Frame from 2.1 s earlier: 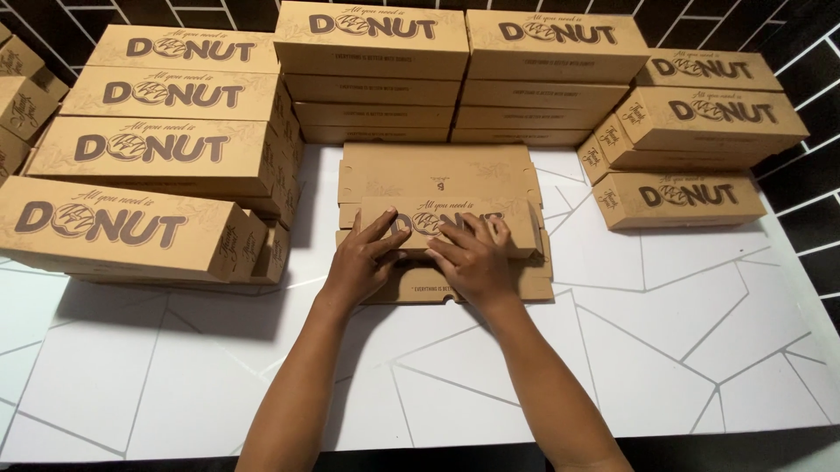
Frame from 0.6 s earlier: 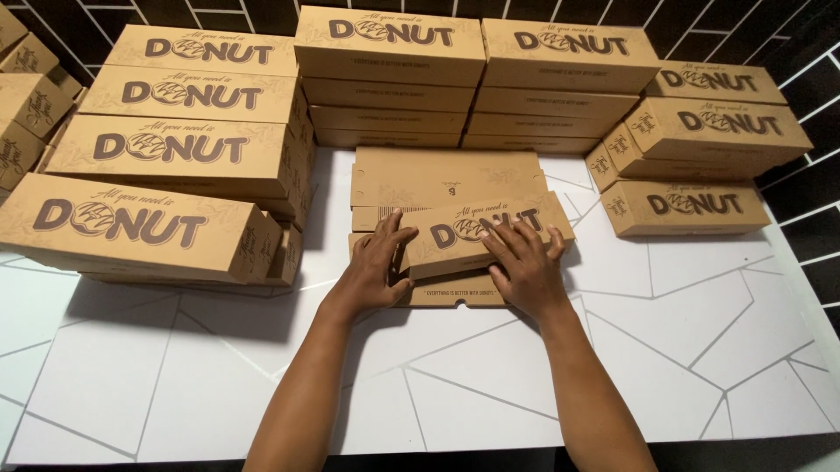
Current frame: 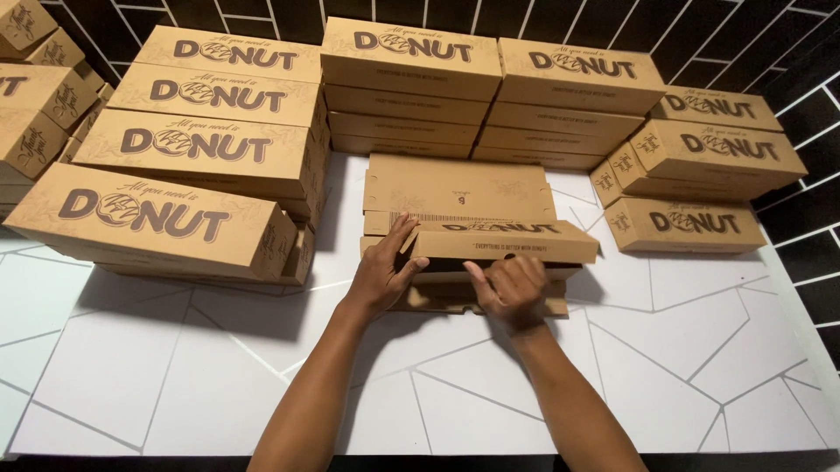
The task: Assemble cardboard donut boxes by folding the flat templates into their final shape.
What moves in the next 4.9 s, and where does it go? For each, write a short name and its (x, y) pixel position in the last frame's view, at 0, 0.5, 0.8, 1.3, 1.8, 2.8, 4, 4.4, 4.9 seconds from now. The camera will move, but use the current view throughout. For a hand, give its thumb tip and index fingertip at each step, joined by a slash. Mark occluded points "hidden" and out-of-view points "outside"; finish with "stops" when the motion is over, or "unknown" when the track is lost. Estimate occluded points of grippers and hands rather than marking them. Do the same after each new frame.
brown cardboard donut box: (499, 256) (502, 250) (502, 249) (505, 242) (505, 246) (497, 243) (476, 249) (463, 235) (422, 234)
left hand: (427, 259)/(417, 219) (404, 255)/(420, 223) (410, 250)/(418, 228) (416, 244)/(418, 233) (417, 243)/(423, 236) (421, 253)/(420, 236) (390, 232)/(397, 215) (370, 209)/(378, 195) (459, 265)/(451, 269)
right hand: (468, 265)/(488, 283) (444, 232)/(451, 259) (439, 227)/(438, 243) (429, 243)/(425, 250) (429, 250)/(430, 251) (452, 237)/(439, 260) (468, 225)/(472, 245) (550, 225)/(553, 246) (500, 245)/(504, 267)

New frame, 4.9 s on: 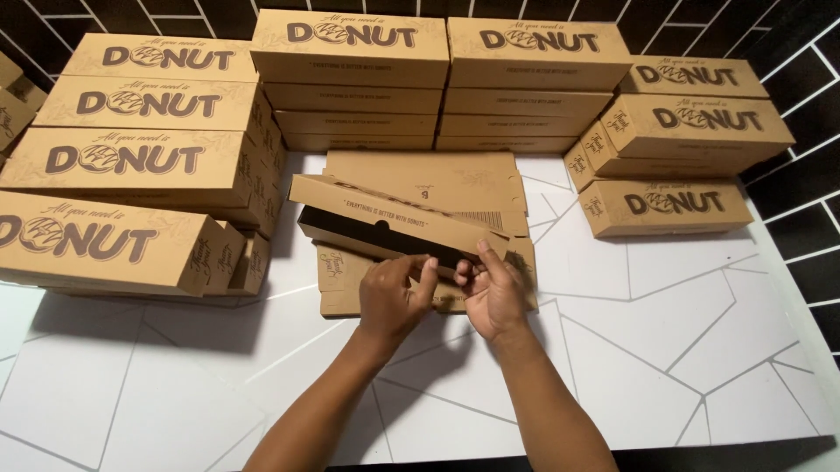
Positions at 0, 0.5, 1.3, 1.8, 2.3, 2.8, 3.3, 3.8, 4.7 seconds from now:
brown cardboard donut box: (396, 229) (370, 229) (364, 228) (361, 222) (360, 223) (363, 221) (380, 240) (406, 258) (422, 260)
left hand: (436, 261)/(429, 265) (430, 237)/(433, 253) (458, 265)/(444, 256) (446, 259)/(447, 263) (444, 259)/(443, 262) (447, 265)/(450, 266) (459, 246)/(465, 248) (412, 307)/(410, 308) (322, 253)/(320, 210)
right hand: (478, 237)/(483, 259) (472, 249)/(466, 251) (463, 269)/(460, 237) (460, 256)/(461, 251) (464, 255)/(461, 252) (464, 256)/(462, 249) (471, 260)/(485, 238) (507, 259)/(509, 212) (517, 245)/(532, 217)

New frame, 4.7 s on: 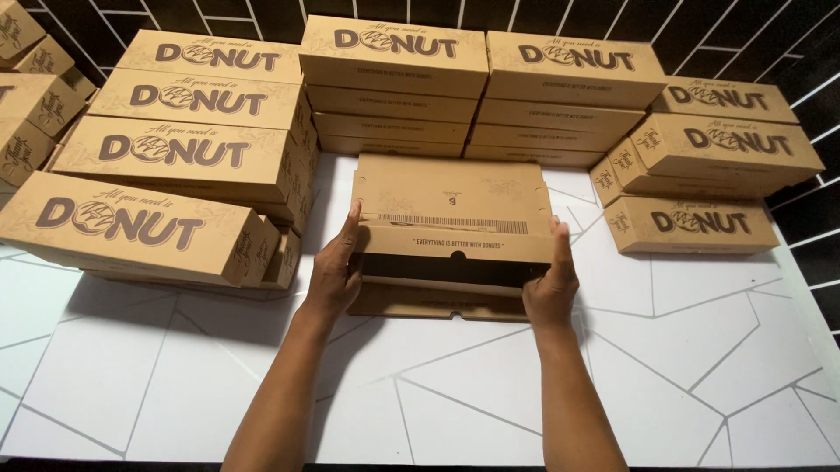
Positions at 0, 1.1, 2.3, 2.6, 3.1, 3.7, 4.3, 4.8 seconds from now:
brown cardboard donut box: (454, 260) (451, 260) (451, 252) (450, 250) (453, 244) (457, 247) (460, 238) (457, 210)
left hand: (356, 249)/(359, 206) (353, 242)/(351, 210) (374, 280)/(389, 253) (394, 277)/(405, 254) (404, 268)/(416, 253) (405, 270)/(417, 254) (416, 273)/(418, 214) (422, 222)/(426, 195)
right hand: (547, 251)/(566, 224) (549, 256)/(557, 219) (524, 301)/(515, 243) (518, 289)/(506, 251) (426, 273)/(423, 257) (513, 274)/(514, 259) (516, 267)/(510, 225) (439, 227)/(434, 212)

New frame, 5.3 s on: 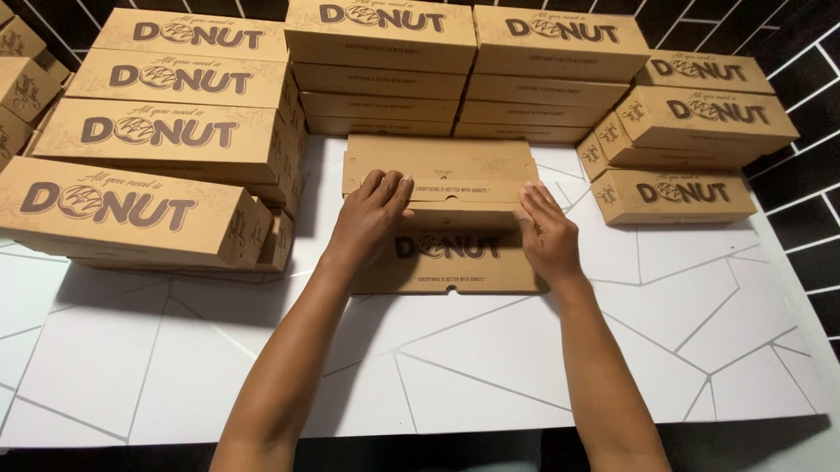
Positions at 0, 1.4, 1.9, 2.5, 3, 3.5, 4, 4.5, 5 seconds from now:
brown cardboard donut box: (449, 184) (447, 228) (446, 231) (454, 224) (464, 220) (483, 228) (631, 208) (723, 207) (716, 196)
left hand: (412, 208)/(410, 183) (392, 241)/(399, 226) (387, 244)/(399, 226) (380, 226)/(358, 194) (404, 261)/(368, 200) (406, 248)/(380, 208) (421, 281)/(438, 285) (115, 316)/(78, 320) (129, 264)/(98, 270)
right hand: (514, 212)/(519, 192) (437, 245)/(434, 229) (500, 247)/(499, 228) (504, 248)/(526, 219) (530, 236)/(550, 216) (502, 246)/(533, 238) (631, 214)/(663, 225) (737, 212)/(727, 228) (710, 202)/(722, 205)

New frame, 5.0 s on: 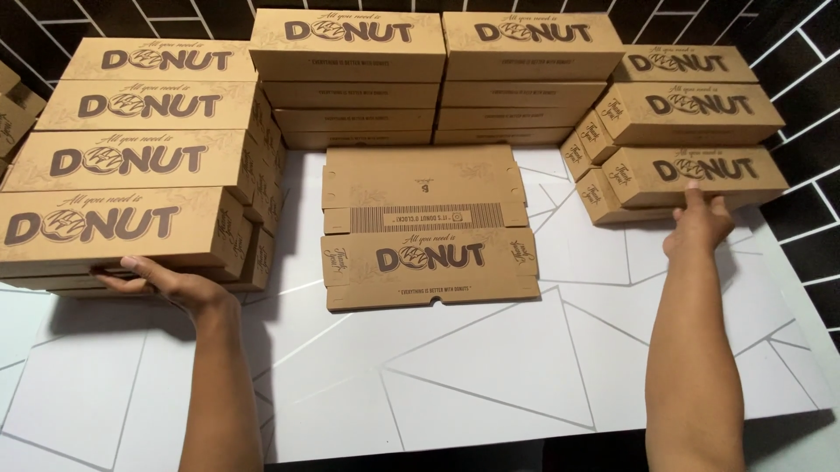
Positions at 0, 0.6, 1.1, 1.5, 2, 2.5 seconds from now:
left hand: (121, 268)/(94, 276) (311, 281)/(333, 287) (380, 297)/(375, 275) (363, 275)/(368, 269) (349, 281)/(344, 269) (340, 267)/(332, 245)
right hand: (691, 182)/(703, 184) (509, 248)/(519, 221) (493, 301)/(482, 258) (497, 275)/(494, 264) (531, 279)/(508, 262) (536, 267)/(517, 247)

